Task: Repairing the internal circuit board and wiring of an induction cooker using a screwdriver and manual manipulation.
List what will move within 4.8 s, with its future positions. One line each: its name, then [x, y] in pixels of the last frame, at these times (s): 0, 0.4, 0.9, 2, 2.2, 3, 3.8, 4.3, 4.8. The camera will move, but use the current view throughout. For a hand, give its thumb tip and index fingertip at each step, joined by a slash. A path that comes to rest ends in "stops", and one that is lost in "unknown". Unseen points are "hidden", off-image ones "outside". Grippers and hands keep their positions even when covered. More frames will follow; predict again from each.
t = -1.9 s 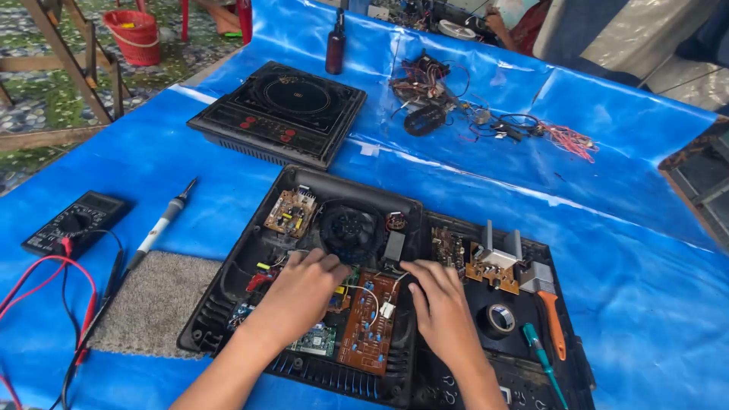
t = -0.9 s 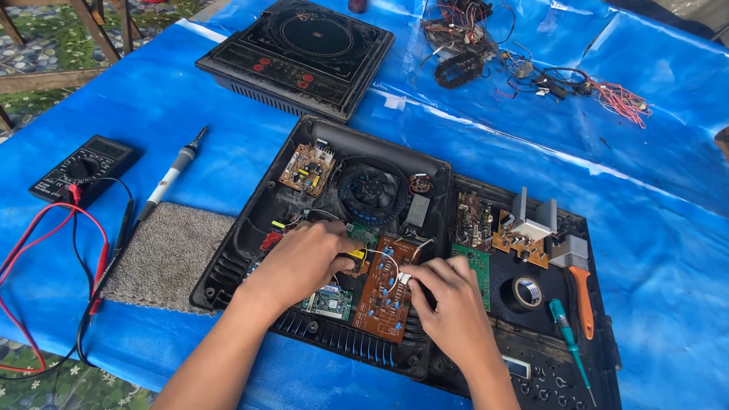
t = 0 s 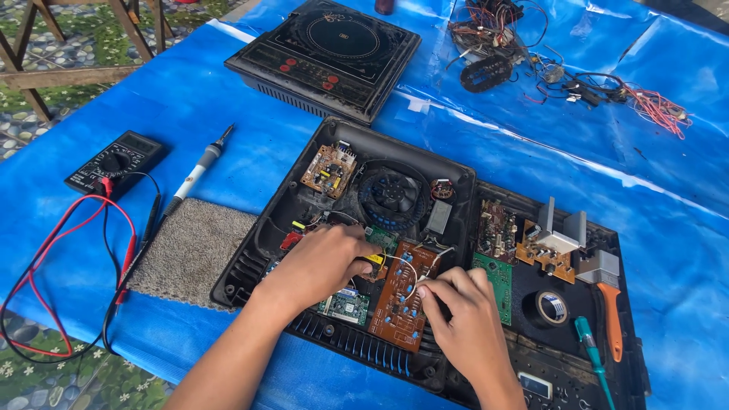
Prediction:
left hand: [368, 272]/[378, 256] [375, 264]/[378, 253] [376, 264]/[377, 252] [376, 264]/[380, 250] [371, 256]/[379, 257] [373, 257]/[380, 255] [374, 265]/[381, 251] [375, 256]/[383, 257] [376, 256]/[382, 257]
right hand: [420, 292]/[419, 287] [505, 296]/[502, 283] [482, 307]/[489, 284] [479, 306]/[490, 281] [480, 304]/[490, 281] [483, 305]/[493, 282] [482, 313]/[486, 283] [481, 308]/[482, 282] [481, 296]/[478, 274]

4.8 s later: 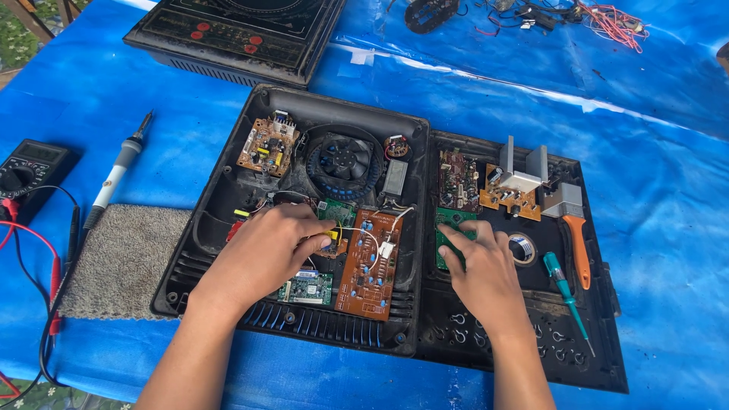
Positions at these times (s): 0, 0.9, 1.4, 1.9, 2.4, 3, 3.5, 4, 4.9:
left hand: [325, 234]/[334, 233] [323, 237]/[332, 236] [320, 237]/[331, 236] [320, 238]/[331, 236] [320, 238]/[329, 237] [321, 239]/[330, 236] [326, 245]/[326, 231] [323, 240]/[329, 230] [339, 224]/[312, 254]
right hand: [447, 252]/[442, 230] [435, 232]/[436, 232] [438, 229]/[439, 230] [440, 227]/[438, 227] [445, 229]/[438, 226] [444, 232]/[438, 234] [440, 295]/[453, 308] [464, 330]/[477, 350] [569, 258]/[576, 259]

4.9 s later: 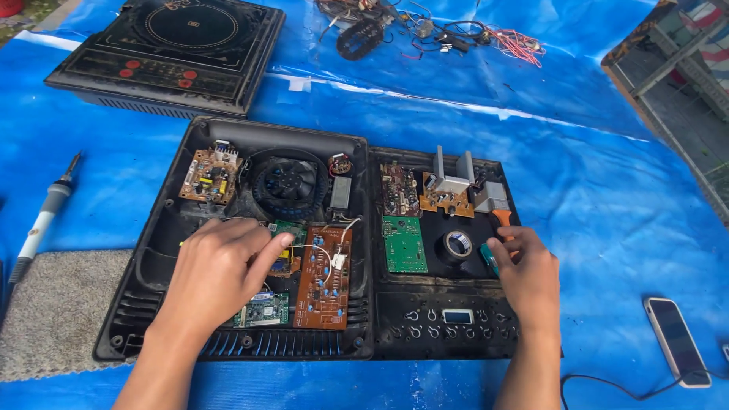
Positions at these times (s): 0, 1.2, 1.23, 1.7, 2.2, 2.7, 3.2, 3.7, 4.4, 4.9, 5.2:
teal screwdriver: [493, 264] [427, 230] [427, 230] [435, 224] [429, 220] [423, 217] [418, 220] [416, 223] stops
left hand: [284, 235]/[261, 267] [299, 250]/[266, 268] [299, 249]/[265, 268] [286, 247]/[253, 272] [270, 242]/[242, 269] [273, 243]/[245, 271] [276, 243]/[244, 270] [293, 244]/[265, 269] [295, 252]/[271, 269] stops
right hand: [495, 241]/[501, 241] [441, 222]/[452, 198] [440, 223]/[451, 199] [438, 220]/[442, 209] [426, 224]/[433, 218] [425, 228]/[423, 214] [417, 231]/[421, 222] [409, 227]/[416, 222] [409, 236]/[410, 222] stops

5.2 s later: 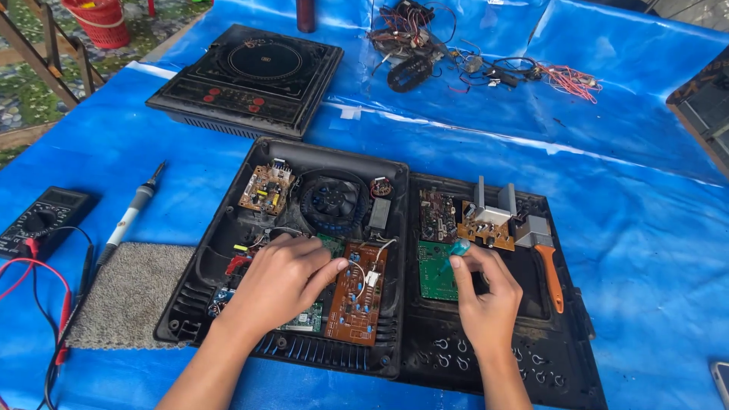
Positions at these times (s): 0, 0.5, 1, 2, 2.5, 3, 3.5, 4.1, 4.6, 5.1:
teal screwdriver: [454, 253] [455, 259] [472, 259] [479, 265] [464, 261] stops
left hand: [343, 265]/[317, 277] [343, 261]/[321, 283] [343, 261]/[319, 284] [343, 262]/[319, 284] [342, 266]/[319, 280] [341, 269]/[321, 279] [343, 267]/[324, 276] [355, 275]/[333, 284] stops
right hand: [454, 262]/[456, 249] [466, 257]/[467, 249] [483, 255]/[487, 248] [489, 256]/[493, 251] [475, 261]/[478, 253] [470, 265]/[476, 256] [465, 266]/[469, 256] [467, 263]/[470, 254] [466, 262]/[461, 257] [460, 265]/[460, 258]

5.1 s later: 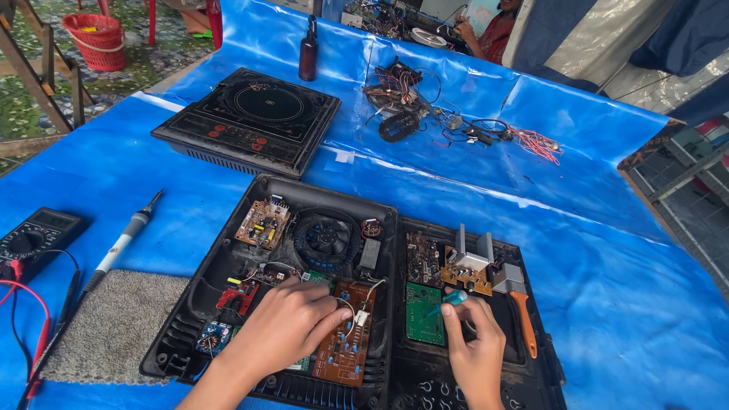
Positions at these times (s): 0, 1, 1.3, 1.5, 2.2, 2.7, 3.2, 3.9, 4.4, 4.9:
teal screwdriver: [447, 303] [391, 330] [373, 339] [377, 340] [397, 336] [388, 338] [389, 345] [399, 337] stops
left hand: [346, 315]/[326, 321] [383, 325]/[385, 318] [351, 332]/[362, 334] [362, 338]/[366, 330] [355, 323]/[360, 305] [347, 317]/[346, 316] [350, 328]/[353, 319] [358, 327]/[353, 320] [349, 343]/[356, 329] [353, 337]/[354, 326]

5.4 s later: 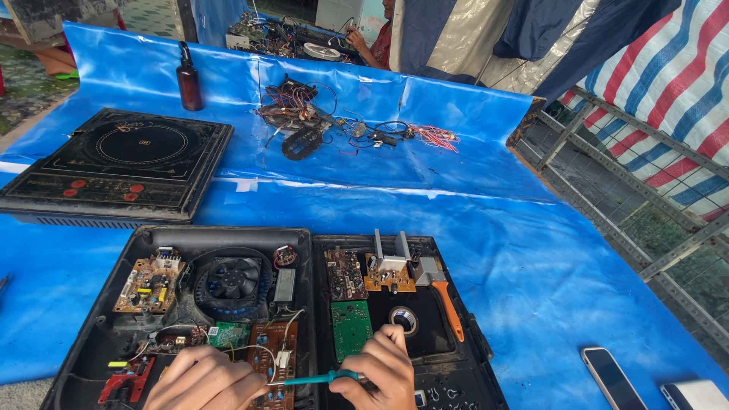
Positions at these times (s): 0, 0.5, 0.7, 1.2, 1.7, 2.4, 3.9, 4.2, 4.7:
teal screwdriver: [323, 378] [325, 378] [322, 380] [317, 381] [317, 380] [317, 382] [315, 377] [315, 378] [308, 390]
left hand: [268, 400]/[270, 382] [268, 386]/[273, 384] [266, 383]/[270, 385] [271, 387]/[276, 388] [264, 390]/[270, 388] [255, 388]/[259, 391] [275, 384]/[278, 378] [278, 386]/[282, 377] [296, 398]/[290, 390]
right hand: [336, 377]/[338, 372] [336, 376]/[338, 375] [334, 375]/[340, 378] [329, 377]/[337, 379] [326, 389]/[341, 377] [330, 386]/[337, 376] [322, 379]/[332, 381] [322, 374]/[332, 384] [305, 388]/[320, 392]

